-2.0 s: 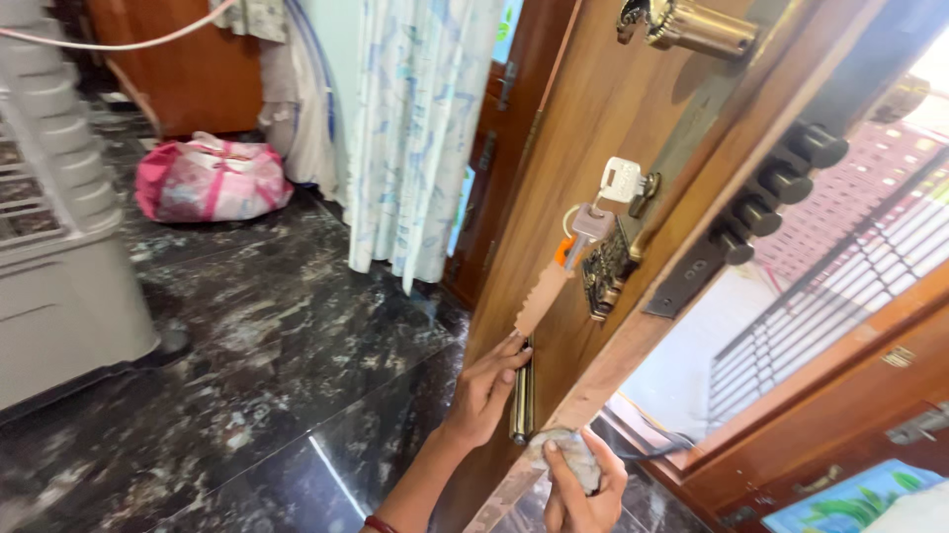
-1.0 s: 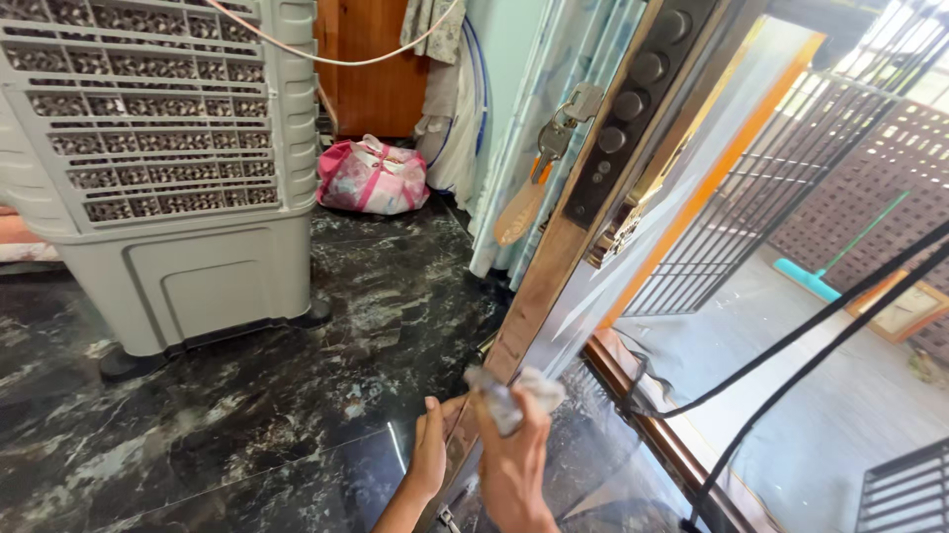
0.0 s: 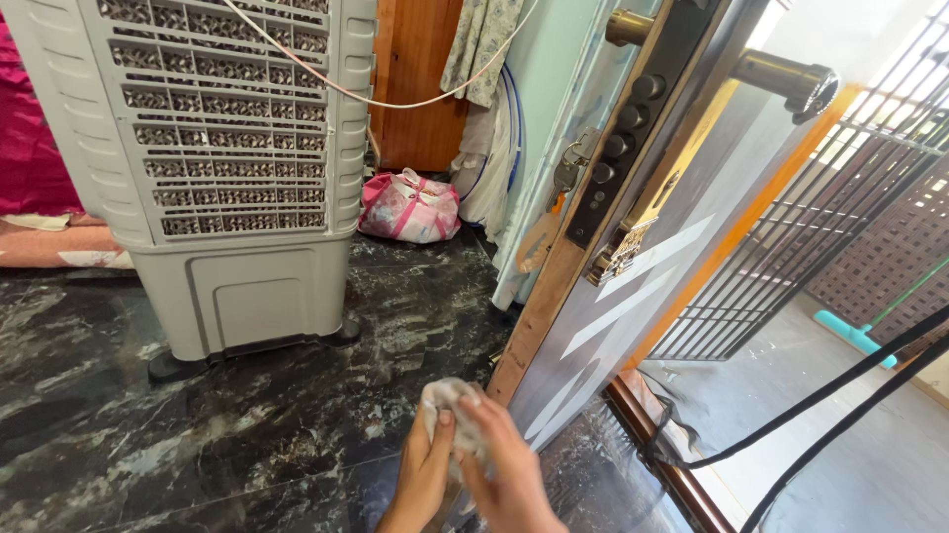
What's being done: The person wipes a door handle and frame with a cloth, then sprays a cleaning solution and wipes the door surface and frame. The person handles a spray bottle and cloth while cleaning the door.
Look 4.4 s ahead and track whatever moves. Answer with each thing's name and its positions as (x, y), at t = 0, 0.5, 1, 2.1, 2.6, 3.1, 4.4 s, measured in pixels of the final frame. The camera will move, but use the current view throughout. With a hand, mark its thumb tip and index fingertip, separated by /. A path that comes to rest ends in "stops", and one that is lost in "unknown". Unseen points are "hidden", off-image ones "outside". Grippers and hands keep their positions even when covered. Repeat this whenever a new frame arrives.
grey cleaning cloth: (454, 415) (518, 327) (558, 280) (467, 161) (432, 115) (462, 33) (414, 99)
wooden door with brass handles: (623, 266) (623, 266) (623, 266) (620, 204) (580, 176) (530, 132) (614, 82)
left hand: (443, 411)/(456, 396) (476, 191)/(470, 193) (559, 188)/(565, 159) (589, 60)/(561, 3) outside/(497, 17) outside (405, 73)/(400, 74)
right hand: (462, 460)/(466, 407) (565, 273)/(589, 256) (592, 191)/(606, 182) (710, 13)/(698, 16) outside/(608, 9) outside (497, 41)/(501, 40)

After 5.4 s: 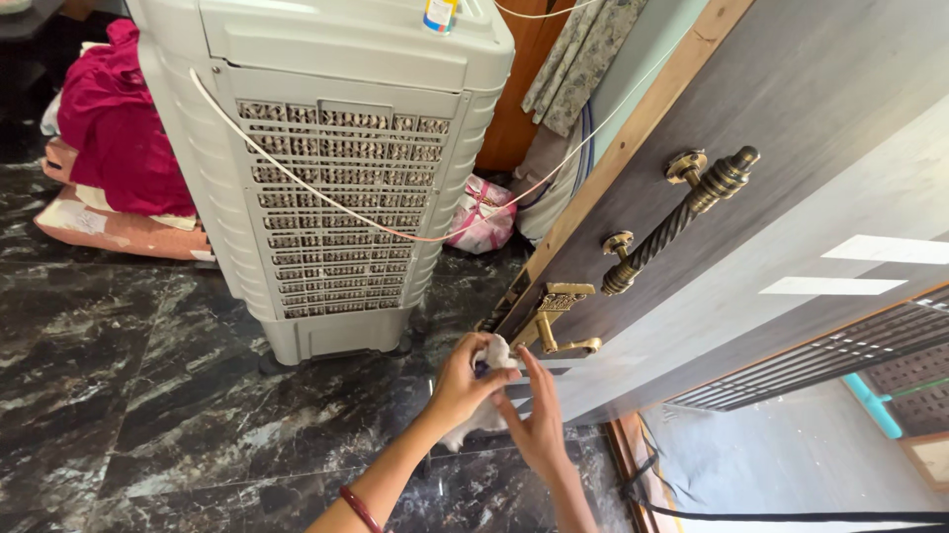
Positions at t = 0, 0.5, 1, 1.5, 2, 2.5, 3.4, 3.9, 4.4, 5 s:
grey cleaning cloth: (489, 388) (492, 365) (475, 374) (461, 350) (474, 322) (496, 318) (471, 346) (464, 342) (468, 355) (466, 342)
wooden door with brass handles: (652, 303) (652, 303) (580, 273) (594, 264) stops
left hand: (519, 378)/(498, 346) (483, 321)/(473, 316) (491, 290)/(506, 277) (478, 330)/(488, 333) (499, 293)/(511, 281) (490, 312)/(504, 305) (469, 324)/(481, 323) (501, 316)/(487, 323) (505, 310)/(493, 320) (498, 297)/(487, 307)
right hand: (503, 394)/(528, 354) (543, 367)/(529, 354) (505, 384)/(506, 371) (492, 346)/(489, 339) (517, 323)/(525, 319) (501, 330)/(504, 316) (492, 353)/(499, 344) (501, 350)/(491, 355) (513, 357)/(508, 358) (504, 353)/(503, 355)

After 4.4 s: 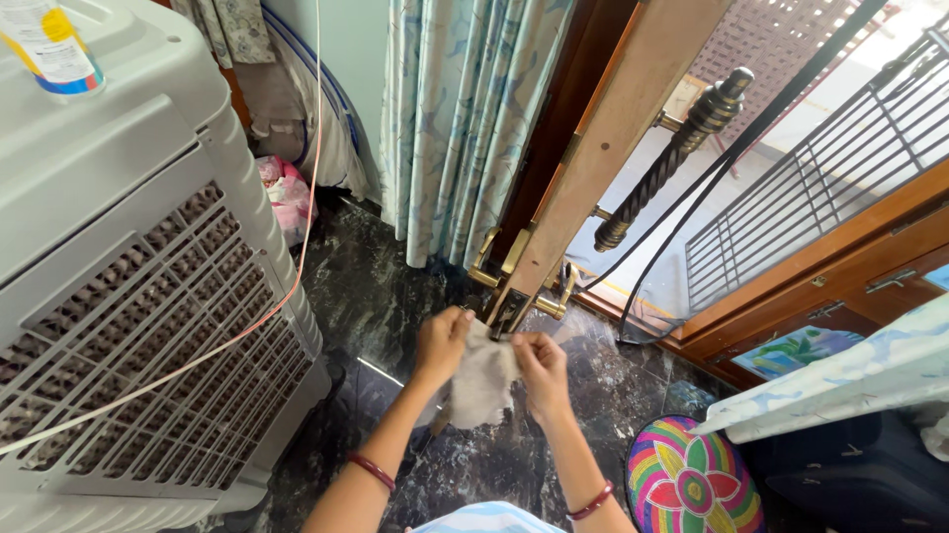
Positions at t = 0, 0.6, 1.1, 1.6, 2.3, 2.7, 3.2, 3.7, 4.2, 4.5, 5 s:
grey cleaning cloth: (482, 378) (471, 372) (484, 383) (493, 370) (480, 367) (499, 393) (499, 381) (496, 382) (494, 397) (489, 379) (499, 384)
left hand: (470, 312)/(465, 328) (458, 310)/(454, 326) (463, 328)/(460, 338) (466, 318)/(464, 330) (463, 316)/(458, 330) (478, 348)/(473, 357) (476, 327)/(473, 337) (474, 333)/(475, 338) (475, 332)/(472, 342) (461, 317)/(458, 334) (469, 321)/(468, 335)
right hand: (517, 340)/(511, 344) (506, 345)/(505, 346) (517, 360)/(517, 362) (521, 344)/(520, 347) (513, 336)/(513, 340) (532, 361)/(534, 365) (527, 346)/(527, 351) (521, 349)/(522, 352) (528, 353)/(527, 358) (513, 341)/(514, 344) (522, 342)/(524, 347)

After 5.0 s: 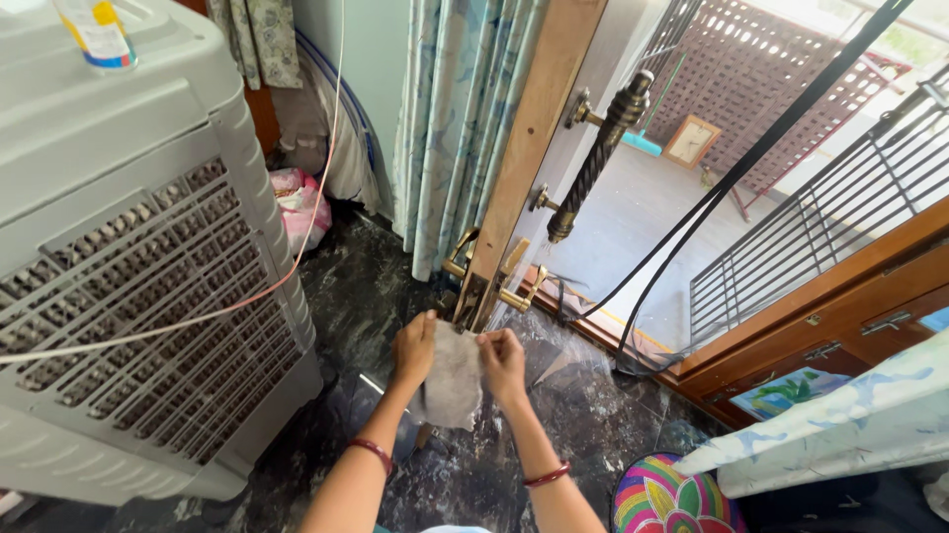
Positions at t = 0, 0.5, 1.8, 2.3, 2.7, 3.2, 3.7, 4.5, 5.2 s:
grey cleaning cloth: (454, 376) (454, 368) (436, 353) (432, 354) (429, 359) (438, 379) (426, 357) (445, 360) (439, 365)
left hand: (430, 312)/(431, 328) (433, 311)/(433, 327) (425, 293)/(426, 314) (421, 301)/(420, 319) (416, 300)/(415, 321) (429, 326)/(428, 339) (427, 314)/(426, 320) (434, 329)/(430, 329) (425, 330)/(424, 334)
right hand: (479, 337)/(481, 342) (483, 336)/(483, 340) (473, 326)/(473, 330) (465, 325)/(467, 328) (459, 328)/(461, 331) (472, 353)/(474, 354) (454, 342)/(454, 344) (474, 345)/(473, 354) (471, 355)/(473, 366)

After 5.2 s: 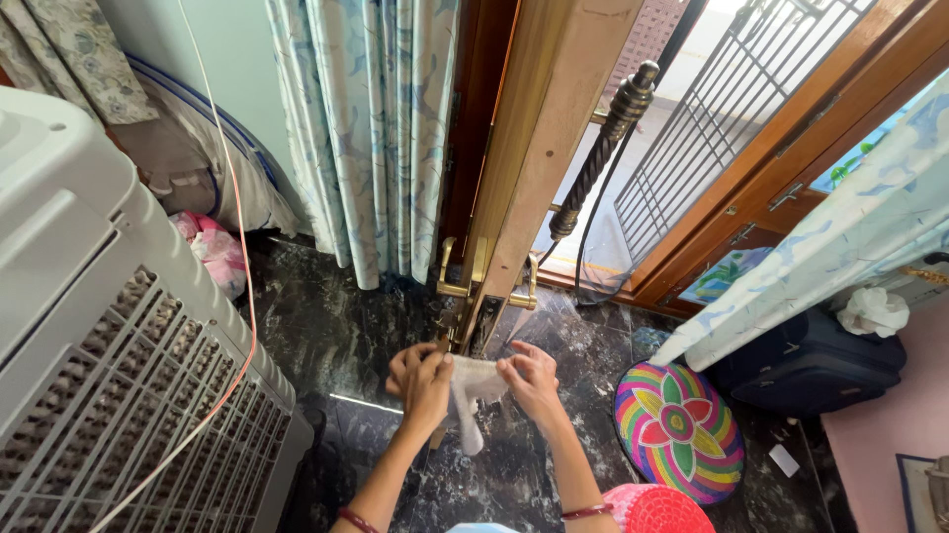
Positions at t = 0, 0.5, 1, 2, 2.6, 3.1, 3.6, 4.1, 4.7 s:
grey cleaning cloth: (474, 388) (461, 376) (470, 382) (474, 372) (481, 378) (469, 390) (474, 379) (485, 378) (476, 362)
left hand: (451, 361)/(449, 363) (439, 345)/(438, 350) (447, 349)/(445, 349) (456, 356)/(452, 357) (460, 357)/(457, 361) (450, 352)/(448, 358) (453, 356)/(449, 356) (467, 362)/(459, 363) (439, 301)/(442, 277)
right hand: (501, 366)/(503, 374) (488, 347)/(493, 356) (494, 349)/(495, 357) (501, 350)/(500, 358) (508, 354)/(505, 364) (500, 351)/(496, 362) (499, 346)/(498, 354) (509, 362)/(500, 371) (482, 318)/(482, 313)

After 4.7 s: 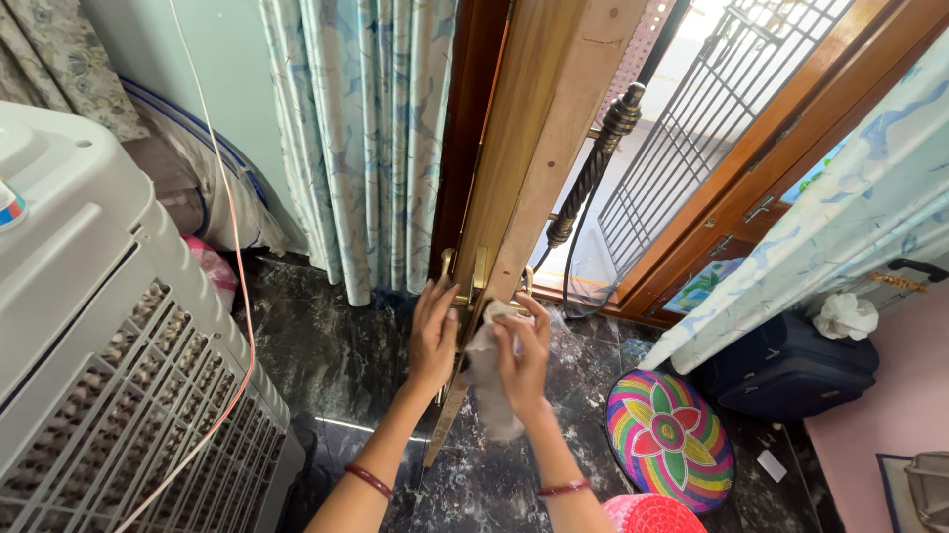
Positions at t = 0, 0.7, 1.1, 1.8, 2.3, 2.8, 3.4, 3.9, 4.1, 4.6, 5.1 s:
grey cleaning cloth: (492, 370) (480, 346) (475, 360) (537, 311) (528, 276) (532, 282) (536, 295) (525, 340) (548, 338) (487, 279) (496, 310)
wooden door with brass handles: (507, 230) (511, 231) (513, 231) (511, 222) (515, 203) (514, 200) (518, 192) (508, 200) (496, 199) (477, 172) (478, 166)
left hand: (453, 312)/(456, 289) (460, 317)/(466, 294) (461, 316)/(467, 295) (480, 301)/(456, 262) (520, 283)/(488, 238) (520, 280)/(487, 236) (516, 279)/(486, 235) (513, 283)/(481, 242) (504, 278)/(467, 240) (472, 261)/(438, 236) (472, 256)/(439, 236)
right hand: (496, 327)/(497, 323) (476, 342)/(496, 335) (475, 358)/(498, 348) (560, 312)/(570, 286) (527, 270)/(527, 250) (534, 286)/(527, 270) (559, 260)/(549, 248) (541, 303)/(521, 290) (574, 293)/(562, 279) (473, 303)/(480, 279) (481, 292)/(490, 280)

